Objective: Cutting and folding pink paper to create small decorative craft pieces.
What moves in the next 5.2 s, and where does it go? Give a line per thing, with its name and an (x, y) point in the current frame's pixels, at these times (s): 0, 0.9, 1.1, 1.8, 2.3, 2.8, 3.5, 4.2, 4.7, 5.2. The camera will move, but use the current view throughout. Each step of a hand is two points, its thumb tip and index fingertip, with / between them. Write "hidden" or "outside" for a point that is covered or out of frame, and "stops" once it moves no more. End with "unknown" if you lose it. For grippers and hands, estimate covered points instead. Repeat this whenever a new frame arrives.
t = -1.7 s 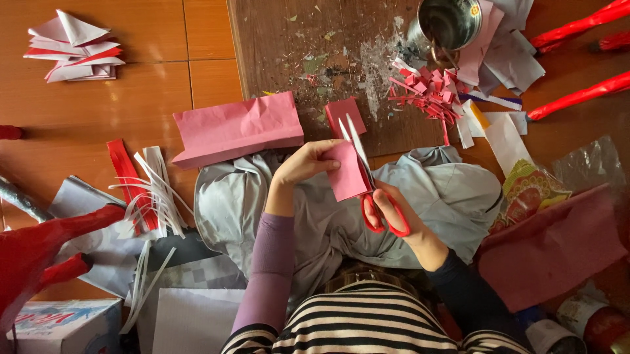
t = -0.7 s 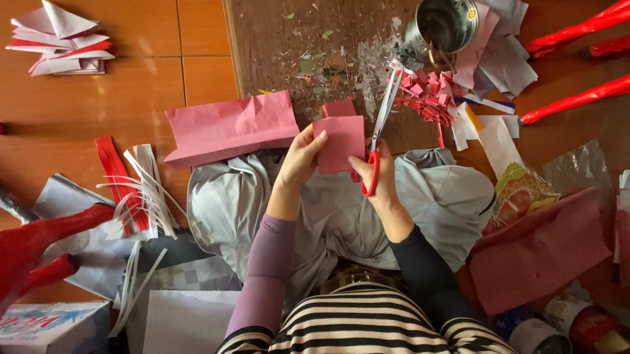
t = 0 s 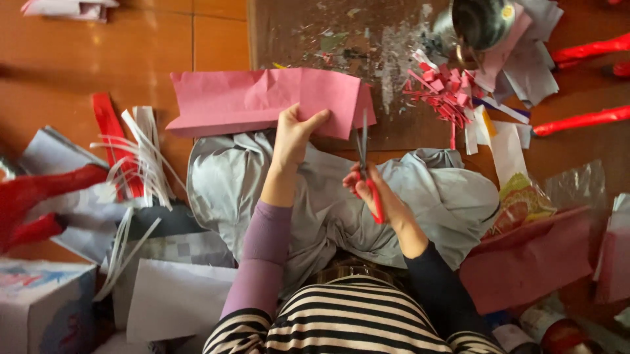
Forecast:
red-handled scissors: (366, 173) (353, 172) (353, 171) (350, 171) (349, 167) (345, 156) (338, 151) (382, 124) (414, 118) (413, 130)
pink paper piece: (329, 103) (334, 109) (335, 108) (334, 108) (342, 123) (333, 136) (323, 134) (342, 162) (364, 143) (363, 152)
left hand: (326, 111)/(326, 105) (330, 118)/(331, 113) (330, 117)/(331, 112) (327, 114)/(326, 104) (331, 118)/(325, 98) (332, 126)/(331, 111) (321, 125)/(317, 115) (352, 148)/(359, 122) (361, 139)/(367, 135) (352, 138)/(361, 145)
right hand: (360, 183)/(354, 170) (339, 183)/(342, 171) (341, 182)/(343, 173) (338, 181)/(340, 178) (339, 174)/(337, 176) (338, 159)/(334, 167) (330, 151)/(328, 160) (358, 145)/(369, 129) (382, 139)/(402, 122) (393, 147)/(404, 129)

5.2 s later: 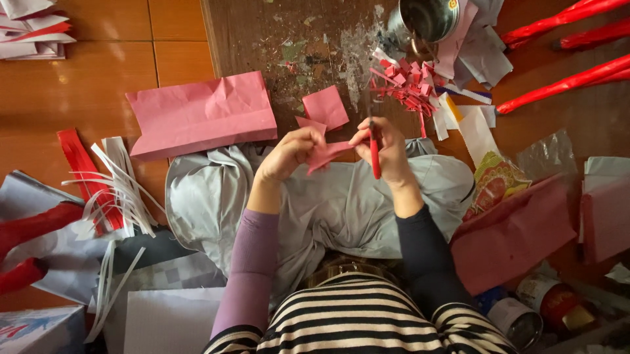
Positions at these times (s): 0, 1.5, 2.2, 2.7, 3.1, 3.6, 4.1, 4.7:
red-handled scissors: (372, 126) (367, 114) (338, 160) (339, 160) (334, 157) (335, 157) (350, 127) (381, 97)
pink paper piece: (328, 153) (337, 144) (328, 141) (330, 142) (321, 147) (319, 151) (326, 143) (284, 121)
left hand: (315, 141)/(324, 146) (336, 145)/(337, 148) (328, 137)/(326, 131) (329, 137)/(329, 137) (323, 136)/(321, 139) (327, 142)/(316, 135) (329, 142)/(332, 139) (275, 114)/(284, 113)
right hand: (356, 144)/(364, 126) (351, 131)/(359, 115) (328, 177)/(333, 165) (330, 171)/(329, 166) (332, 176)/(327, 163) (332, 174)/(334, 171) (332, 147)/(339, 135) (384, 108)/(385, 112)

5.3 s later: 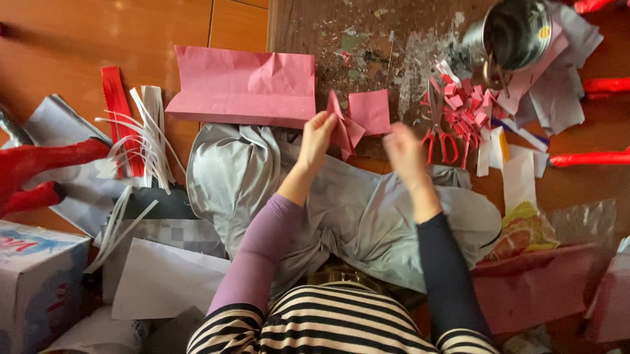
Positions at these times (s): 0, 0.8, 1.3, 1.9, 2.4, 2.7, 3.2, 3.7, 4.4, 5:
pink paper piece: (337, 120) (342, 12) hidden hidden hidden hidden hidden hidden hidden hidden
green plastic bag: hidden hidden hidden hidden hidden hidden (199, 349) (199, 352) (170, 341) (179, 334)
clear plastic bag: hidden hidden hidden hidden hidden hidden hidden (207, 352) outside outside
left hand: (335, 114)/(341, 118) (331, 107)/(335, 103) (337, 85)/(342, 78) (164, 181)/(159, 173) (196, 343)/(192, 339) (204, 332)/(200, 328) (151, 327)/(151, 321) (169, 342)/(162, 330) (211, 321)/(197, 321) (153, 332)/(126, 336)
right hand: (387, 138)/(391, 125) outside (347, 151)/(346, 156) (330, 142)/(332, 144) (318, 144)/(320, 146) (314, 146)/(315, 149) (310, 149)/(311, 152) (307, 146)/(309, 149) (310, 142)/(310, 145) (299, 145)/(300, 147)

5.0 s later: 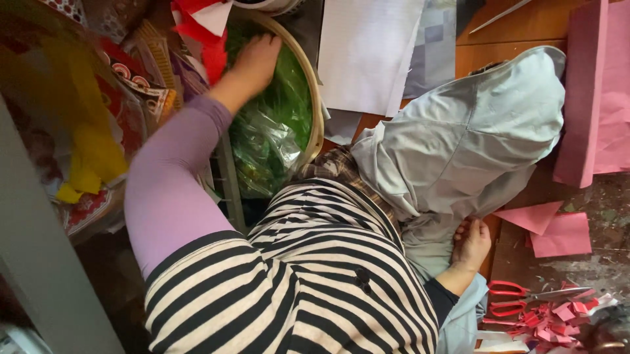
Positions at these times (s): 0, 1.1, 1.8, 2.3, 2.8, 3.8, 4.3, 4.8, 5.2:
green plastic bag: (276, 98) (282, 104) (276, 97) (285, 96) (288, 78) (285, 104) (287, 100) (289, 95) (309, 92)
clear plastic bag: (270, 143) (270, 143) (270, 143) (270, 143) (289, 125) (353, 24) stops
left hand: (277, 70)/(277, 44) (279, 63)/(261, 53) (249, 53)/(247, 48) (275, 73)/(275, 73) (266, 126)/(279, 106) (269, 160)/(270, 157) (272, 132)/(269, 118) (281, 101)/(278, 99) (324, 92)/(323, 91)
right hand: (477, 217)/(471, 217) (474, 211)/(468, 213) (473, 215)/(466, 216) (469, 216)/(462, 216) (469, 217)/(464, 217) (468, 209)/(463, 208) (471, 212)/(467, 213) (470, 214)/(466, 213) (485, 230)/(480, 230)

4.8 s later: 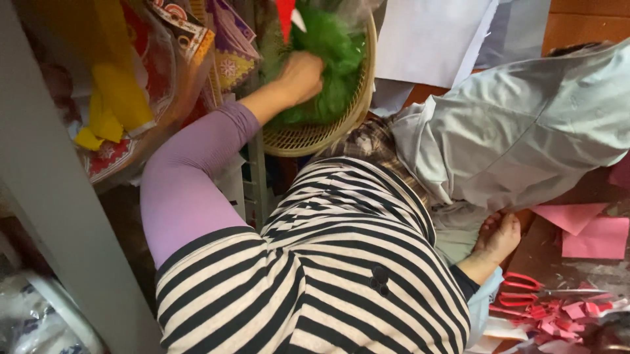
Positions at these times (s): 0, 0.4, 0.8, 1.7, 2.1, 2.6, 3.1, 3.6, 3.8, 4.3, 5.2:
green plastic bag: (323, 71) (344, 68) (355, 65) (354, 60) (345, 65) (338, 80) (332, 90) (334, 86) (339, 84) (340, 90) (324, 90)
left hand: (315, 77)/(311, 75) (361, 68)/(360, 68) (401, 89)/(401, 89) (370, 119)/(368, 109) (360, 121)/(356, 118) (352, 102)/(343, 96) (328, 65)/(329, 58) (333, 23)/outside (360, 20)/outside (361, 65)/(370, 52) (443, 137)/(443, 130)
right hand: (511, 211)/(507, 210) (527, 230)/(520, 230) (543, 237)/(534, 234) (541, 233)/(532, 231) (547, 219)/(540, 217) (542, 219)/(535, 217) (541, 229)/(533, 228) (549, 231)/(541, 231) (543, 235)/(535, 234) (550, 242)/(541, 242) (547, 272)/(537, 270)

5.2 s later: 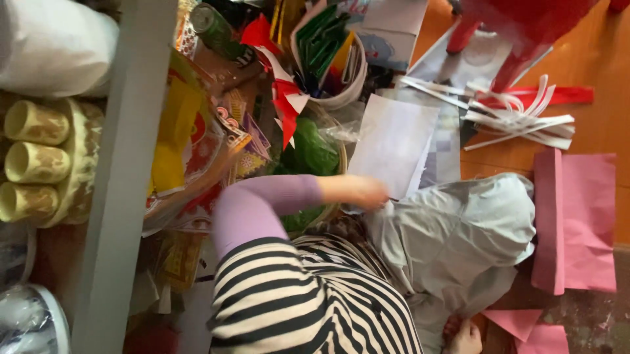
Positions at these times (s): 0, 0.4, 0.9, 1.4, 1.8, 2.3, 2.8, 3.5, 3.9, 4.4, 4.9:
pink paper triangle: (515, 322) (515, 322) (515, 322) (515, 322) (515, 322) (515, 322) (515, 322) (505, 349) outside outside outside
left hand: (376, 208)/(376, 202) (448, 236)/(482, 230) (451, 279)/(486, 256) (443, 290)/(485, 268) (428, 282)/(466, 266) (420, 257)/(452, 242) (489, 274)/(493, 274) (465, 311)/(465, 310) (482, 332)/(506, 335) (491, 329)/(484, 334) (487, 331)/(482, 332)
right hand: (466, 316)/(460, 316) (456, 305)/(456, 308) unknown

